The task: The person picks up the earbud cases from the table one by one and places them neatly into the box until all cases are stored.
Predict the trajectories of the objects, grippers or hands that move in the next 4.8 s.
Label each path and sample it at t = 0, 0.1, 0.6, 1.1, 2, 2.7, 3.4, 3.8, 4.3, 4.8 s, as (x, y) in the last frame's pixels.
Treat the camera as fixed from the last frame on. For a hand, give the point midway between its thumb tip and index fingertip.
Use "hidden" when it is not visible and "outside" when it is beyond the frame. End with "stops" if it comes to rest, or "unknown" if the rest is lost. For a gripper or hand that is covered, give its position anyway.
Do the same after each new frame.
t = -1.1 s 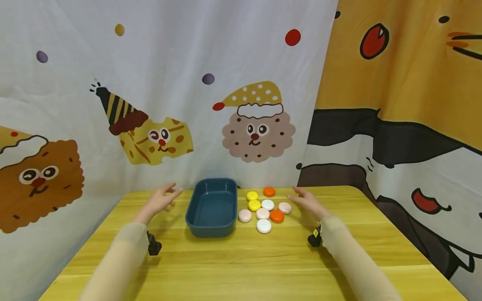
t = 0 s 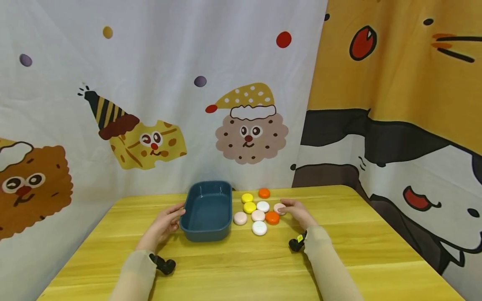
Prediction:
pink earbud case: (280, 209) (280, 209) (280, 208) (280, 208) (282, 201) (279, 195) (263, 187) (258, 184) (250, 180) (241, 179)
right hand: (281, 206) (281, 207) (280, 208) (280, 208) (283, 202) (279, 195) (263, 188) (257, 185) (249, 181) (240, 179)

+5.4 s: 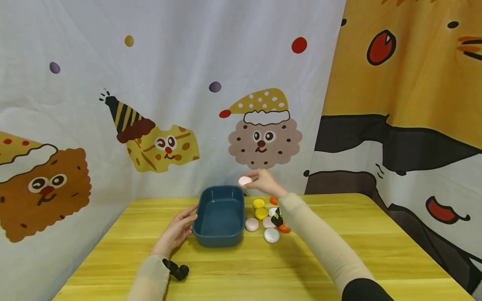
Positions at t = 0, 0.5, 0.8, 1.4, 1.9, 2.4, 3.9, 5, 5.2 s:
pink earbud case: (245, 181) (236, 183) (233, 185) (227, 186) (222, 186) (218, 186) (213, 198) (214, 202) (214, 202)
right hand: (244, 182) (236, 185) (232, 185) (226, 186) (220, 187) (217, 186) (212, 197) (219, 187) (227, 181)

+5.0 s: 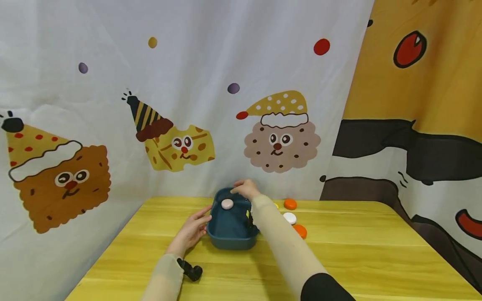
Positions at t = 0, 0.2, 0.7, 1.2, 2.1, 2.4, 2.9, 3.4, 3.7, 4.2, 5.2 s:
orange earbud case: (290, 204) (290, 204) (290, 204) (290, 204) (290, 204) (290, 204) (290, 203) (290, 203) (291, 200) (291, 191) (290, 184)
right hand: (233, 189) (241, 183) (270, 176) (290, 185) (292, 198) (291, 199) (290, 203) (289, 204) (290, 201) (291, 192) (289, 184)

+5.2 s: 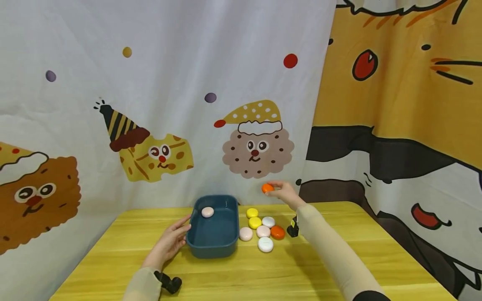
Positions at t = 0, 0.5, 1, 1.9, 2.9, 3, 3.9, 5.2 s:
orange earbud case: (267, 188) (260, 191) (252, 191) (235, 193) (221, 194) (220, 194) (211, 193) (206, 206)
right hand: (267, 188) (260, 191) (252, 191) (234, 193) (220, 195) (219, 194) (209, 193) (206, 207)

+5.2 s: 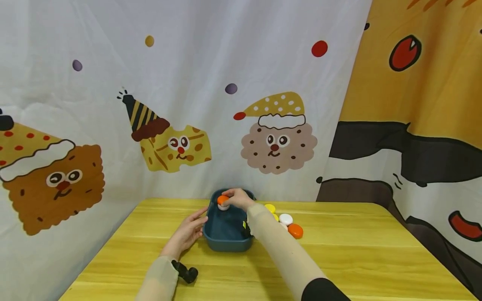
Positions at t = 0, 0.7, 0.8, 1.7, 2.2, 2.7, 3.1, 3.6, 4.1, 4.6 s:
orange earbud case: (223, 200) (223, 205) (222, 205) (221, 215) stops
right hand: (222, 201) (221, 206) (221, 207) (221, 200) (234, 188) (258, 189) (277, 199) (294, 211) (295, 222) (295, 227)

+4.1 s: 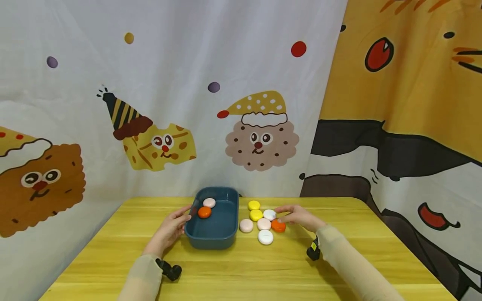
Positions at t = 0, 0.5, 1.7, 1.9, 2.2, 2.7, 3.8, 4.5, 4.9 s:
orange earbud case: (279, 225) (278, 225) (278, 220) (278, 215) (280, 205) (277, 195) (265, 199) (256, 197) (249, 194)
right hand: (278, 217) (278, 222) (276, 222) (277, 217) (278, 208) (274, 197) (262, 201) (253, 198) (247, 195)

